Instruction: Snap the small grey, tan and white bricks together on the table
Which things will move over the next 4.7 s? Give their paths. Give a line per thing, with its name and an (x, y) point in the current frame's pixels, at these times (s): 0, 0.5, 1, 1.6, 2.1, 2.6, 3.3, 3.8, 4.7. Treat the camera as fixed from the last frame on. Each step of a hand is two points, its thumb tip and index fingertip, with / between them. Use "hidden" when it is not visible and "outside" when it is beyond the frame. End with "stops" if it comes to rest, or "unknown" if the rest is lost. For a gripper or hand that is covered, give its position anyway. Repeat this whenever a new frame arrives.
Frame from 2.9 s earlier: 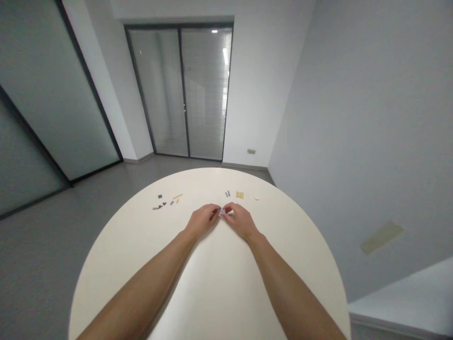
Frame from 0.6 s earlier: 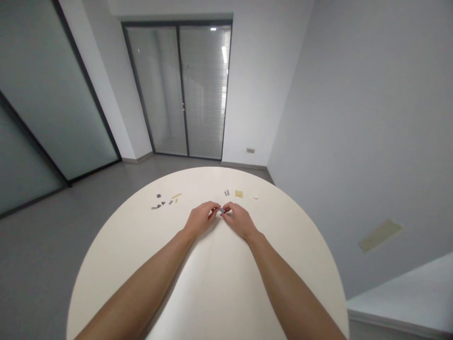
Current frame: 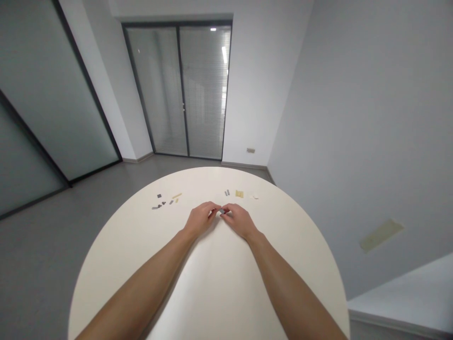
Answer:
right hand: (223, 216)/(221, 212) (223, 215)/(222, 212) (222, 216)/(218, 207) (223, 213)/(223, 207) (224, 212)/(224, 208) (224, 212)/(224, 205) (222, 210)/(223, 202) (221, 210)/(223, 203) (222, 209)/(224, 208)

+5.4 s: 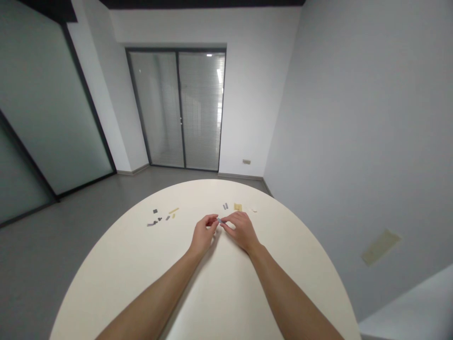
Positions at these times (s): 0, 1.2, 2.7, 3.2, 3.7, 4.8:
small grey brick: (222, 221) (221, 220) (225, 206) stops
left hand: (219, 221)/(218, 217) (219, 221)/(219, 219) (216, 229)/(219, 226) stops
right hand: (221, 224)/(222, 222) (223, 223)/(223, 218) (229, 205)/(228, 206) (224, 205)/(222, 206) (226, 208)/(225, 208) (226, 212)/(223, 208)

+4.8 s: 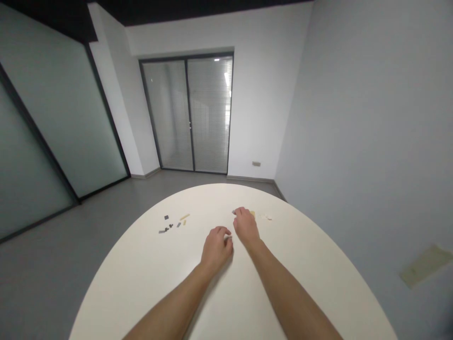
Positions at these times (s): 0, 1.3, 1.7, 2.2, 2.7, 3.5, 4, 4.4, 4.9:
long thin tan brick: (185, 216) (239, 239) (237, 243) (237, 242) (238, 241) stops
left hand: (229, 239)/(232, 234) (232, 246)/(239, 241) (233, 244)/(235, 244) stops
right hand: (237, 218)/(235, 214) (241, 239)/(240, 239) (241, 243)/(239, 242) (241, 241)/(237, 240) (242, 242)/(237, 240) (242, 243)/(239, 241) (243, 240)/(239, 239) (245, 237)/(241, 234) (244, 236)/(240, 234)

